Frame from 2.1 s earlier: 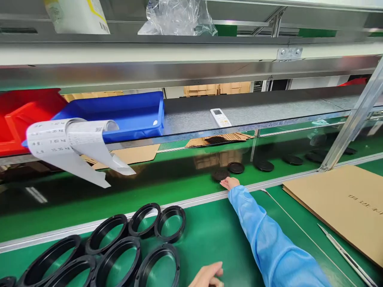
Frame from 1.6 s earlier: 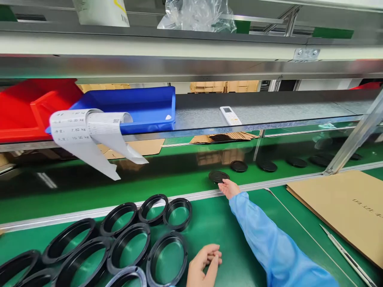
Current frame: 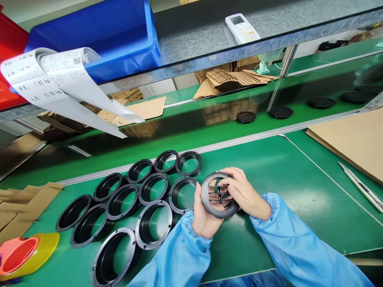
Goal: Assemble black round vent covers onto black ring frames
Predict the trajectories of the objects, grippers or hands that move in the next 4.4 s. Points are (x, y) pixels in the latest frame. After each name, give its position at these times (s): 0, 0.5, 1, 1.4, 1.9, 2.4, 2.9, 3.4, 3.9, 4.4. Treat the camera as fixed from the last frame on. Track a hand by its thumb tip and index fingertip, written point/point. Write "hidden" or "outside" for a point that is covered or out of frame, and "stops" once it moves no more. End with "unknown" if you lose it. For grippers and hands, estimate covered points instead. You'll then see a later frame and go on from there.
left hand: (200, 182)/(218, 179) (199, 182)/(218, 181) (202, 187)/(216, 175) (200, 187)/(215, 174) (198, 184)/(212, 173) (199, 185)/(214, 175) (200, 184)/(214, 177) (203, 184)/(214, 182) stops
right hand: (229, 188)/(218, 187) (238, 181)/(223, 183) (241, 181)/(226, 188) (238, 197)/(223, 192) (232, 194)/(221, 189) (232, 190)/(222, 183) (228, 193)/(221, 182) (228, 193)/(221, 187) (230, 190)/(221, 185) (235, 186)/(224, 185)

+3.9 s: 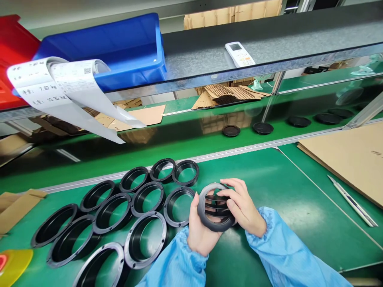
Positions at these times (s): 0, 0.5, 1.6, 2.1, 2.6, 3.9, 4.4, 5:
right hand: (228, 202)/(219, 196) (232, 197)/(221, 196) (234, 196)/(222, 196) stops

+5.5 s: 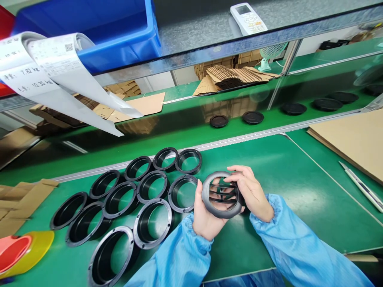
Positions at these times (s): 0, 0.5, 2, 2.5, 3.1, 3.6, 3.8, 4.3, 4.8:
black round vent cover: (222, 195) (215, 191) (217, 193) (218, 188) (186, 159) (207, 158) (221, 162) (234, 172) (237, 168)
black ring frame: (189, 161) (189, 161) (189, 161) (189, 161) (187, 165) (207, 164) (220, 169) (233, 179) (233, 179)
black ring frame: (166, 159) (166, 159) (166, 159) (166, 159) (166, 159) (182, 160) (197, 164) stops
left hand: (202, 180)/(220, 182) (196, 180)/(216, 175) (199, 182)/(219, 177) (200, 184)/(220, 178) (233, 211)/(235, 206) (232, 208)/(236, 205) (230, 206)/(232, 202) (222, 196)/(209, 179) (225, 199)/(222, 187)
right hand: (239, 182)/(226, 182) (229, 197)/(217, 186) (224, 213)/(217, 188) (215, 199)/(213, 167) (184, 173)/(186, 149) (205, 172)/(205, 148) (220, 175)/(216, 150) (234, 184)/(230, 157) (227, 163)/(225, 143)

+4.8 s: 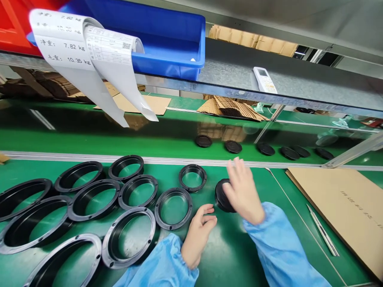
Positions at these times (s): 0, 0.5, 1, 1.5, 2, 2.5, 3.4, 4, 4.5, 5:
black round vent cover: (203, 141) (203, 141) (200, 144) (201, 207) (208, 209) (217, 216) (211, 211) (210, 214) (190, 178) (207, 180)
left hand: (216, 221)/(212, 208) (210, 217)/(199, 199) (204, 207)/(207, 199) (181, 193)/(202, 190) (188, 195)/(208, 194) (197, 198)/(214, 199) (191, 195)/(212, 194) (195, 197)/(214, 196) (200, 214)/(193, 205) (203, 217)/(204, 209)
right hand: (225, 185)/(227, 165) (208, 144)/(209, 147) (204, 146)/(210, 151) (221, 202)/(218, 199) (222, 207)/(212, 195) (233, 207)/(215, 205) (238, 205)/(220, 192) (201, 246)/(206, 202) (184, 194)/(190, 165) (182, 171)/(186, 157)

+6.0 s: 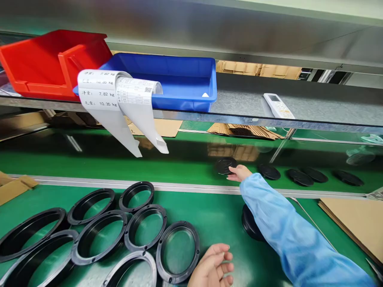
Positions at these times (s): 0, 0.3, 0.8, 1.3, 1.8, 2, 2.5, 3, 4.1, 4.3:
black round vent cover: (226, 166) (214, 229) (215, 254) (214, 259) (216, 258) (216, 258) (216, 254) (214, 254) (211, 248) (211, 245)
left hand: (222, 255)/(225, 250) (186, 232)/(206, 219) (206, 235)/(224, 241) (208, 236)/(223, 227) (208, 235)/(227, 236) (207, 235)/(226, 239) (205, 235)/(227, 239) (208, 239)/(221, 228) (201, 235)/(222, 235) (199, 234)/(221, 233)
right hand: (225, 167)/(227, 170) (230, 243)/(229, 249) (239, 254)/(224, 247) (256, 254)/(234, 248) (254, 248)/(234, 245) (253, 249)/(234, 246) (246, 250)/(231, 246) (240, 260)/(232, 247) (240, 280)/(229, 241) (239, 276)/(226, 237)

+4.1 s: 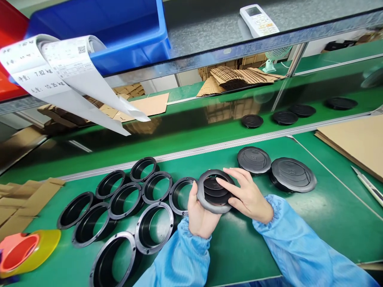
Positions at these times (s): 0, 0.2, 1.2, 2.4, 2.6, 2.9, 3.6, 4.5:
black round vent cover: (217, 191) (216, 189) (232, 193) (223, 204) (222, 204) (219, 207) (221, 196) (209, 195)
left hand: (197, 182)/(212, 177) (196, 182)/(211, 176) (214, 186)/(221, 179) (250, 260)/(206, 191) (242, 255)/(205, 188) (220, 250)/(201, 188) (195, 204)/(205, 176) (187, 183)/(208, 170)
right hand: (229, 201)/(218, 180) (228, 199)/(217, 178) (241, 169)/(231, 184) (225, 201)/(227, 203) (225, 200)/(227, 202) (225, 202)/(227, 205) (237, 184)/(233, 182) (228, 214)/(220, 205)

